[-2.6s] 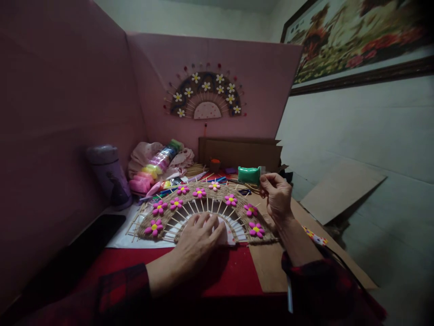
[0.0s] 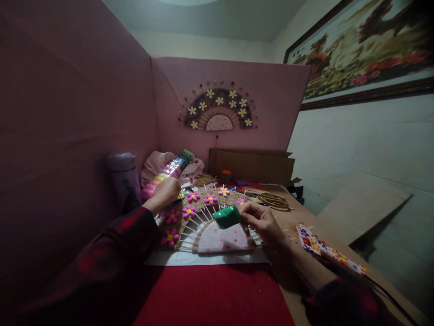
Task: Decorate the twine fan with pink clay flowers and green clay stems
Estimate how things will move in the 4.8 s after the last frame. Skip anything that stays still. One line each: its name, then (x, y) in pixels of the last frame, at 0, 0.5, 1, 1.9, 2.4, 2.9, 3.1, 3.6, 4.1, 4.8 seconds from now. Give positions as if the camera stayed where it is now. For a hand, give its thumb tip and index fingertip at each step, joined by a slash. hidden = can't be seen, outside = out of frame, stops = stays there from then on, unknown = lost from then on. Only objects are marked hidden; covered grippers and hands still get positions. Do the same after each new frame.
green clay packet: (227, 216) (228, 207) (234, 213) (228, 220) stops
left hand: (178, 192)/(179, 194) (201, 185)/(203, 184) (242, 217)/(235, 213) (242, 223)/(238, 222) (240, 222)/(239, 222) (240, 223)/(238, 224) (240, 221)/(237, 224) (239, 220)/(237, 224) (238, 218)/(234, 225) (236, 214)/(233, 220)
right hand: (241, 215)/(243, 217) (243, 210)/(244, 213) (241, 210)/(242, 215) (240, 220)/(240, 222) (241, 217)/(241, 226) (240, 220)/(238, 225) (241, 218)/(239, 225) (242, 218)/(239, 223) stops

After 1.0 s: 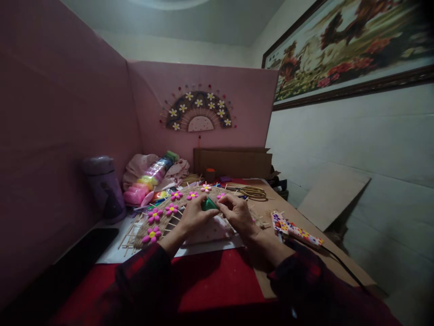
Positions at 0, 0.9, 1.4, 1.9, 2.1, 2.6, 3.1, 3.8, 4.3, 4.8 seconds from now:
green clay packet: (210, 206) (205, 212) (204, 214) (206, 215) (205, 215) (205, 216) (206, 213) stops
left hand: (218, 209)/(212, 206) (216, 213)/(214, 213) (214, 213)/(214, 213) (214, 213)/(214, 215) (214, 211)/(213, 215) (213, 211)/(212, 215) (212, 209)/(209, 216) (210, 206)/(209, 212) (209, 204)/(206, 213) (208, 204)/(205, 212)
right hand: (216, 202)/(218, 207) (214, 210)/(215, 213) (215, 208)/(216, 217) (215, 211)/(214, 216) stops

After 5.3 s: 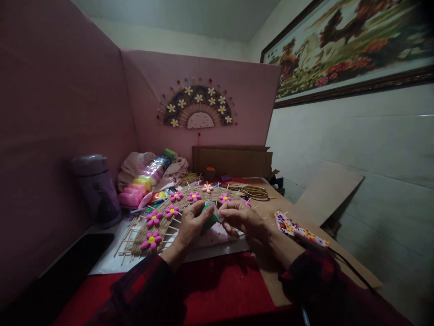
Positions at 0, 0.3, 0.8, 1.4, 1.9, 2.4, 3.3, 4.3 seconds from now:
green clay packet: (209, 216) (209, 216) (206, 216) (216, 197) (216, 197) (217, 199) (217, 200) (210, 203)
left hand: (215, 207)/(209, 218) (215, 209)/(215, 212) (220, 214)/(219, 209) (222, 216)/(222, 223) (216, 214)/(217, 223) (214, 215)/(216, 225) (215, 214)/(212, 226) (207, 200)/(201, 196)
right hand: (221, 212)/(220, 217) (221, 213)/(222, 218) (217, 216)/(219, 218) (224, 216)/(217, 216) (223, 214)/(218, 217) (222, 216)/(217, 219) (229, 208)/(227, 213) (225, 205)/(219, 198)

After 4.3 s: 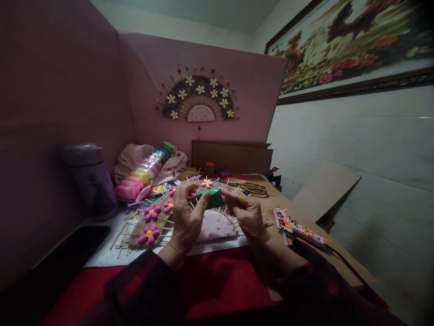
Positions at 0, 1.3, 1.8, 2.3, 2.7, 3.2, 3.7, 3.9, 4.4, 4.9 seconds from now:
green clay packet: (211, 197) (207, 203) (206, 204) (207, 205) (207, 206) (207, 205) (205, 203) (206, 204) (213, 199) (211, 200)
left hand: (208, 194)/(201, 190) (211, 197)/(206, 199) (213, 199)/(205, 199) (212, 196)/(204, 200) (214, 199)/(205, 202) (212, 196)/(203, 199) (210, 195)/(202, 198) (209, 193)/(203, 199) (223, 205)/(217, 189) (212, 195)/(209, 196)
right hand: (226, 200)/(220, 192) (220, 208)/(213, 200) (219, 208)/(212, 200) (218, 209)/(214, 204) (219, 210)/(212, 203) (219, 209)/(216, 203) (217, 210)/(215, 209) (217, 212)/(214, 209) (226, 199)/(220, 201) (227, 201)/(219, 193)

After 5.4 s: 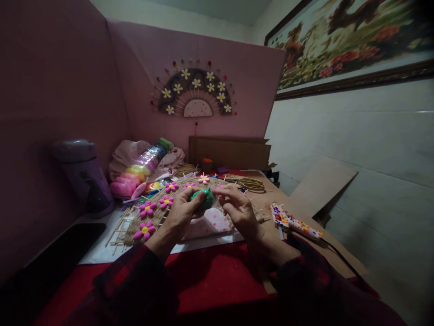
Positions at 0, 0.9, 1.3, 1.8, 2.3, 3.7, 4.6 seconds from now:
green clay packet: (205, 198) (203, 201) (200, 202) (201, 199) (202, 199) (204, 208) (202, 201)
left hand: (209, 192)/(205, 195) (206, 191)/(202, 196) (206, 192)/(199, 195) (206, 191)/(200, 194) (211, 200)/(207, 195) (208, 208)/(204, 206) (202, 202)/(196, 200)
right hand: (223, 202)/(212, 192) (217, 201)/(209, 195) (213, 203)/(209, 203) (214, 203)/(210, 196) (213, 205)/(210, 194) (214, 216)/(214, 212) (216, 200)/(217, 196)

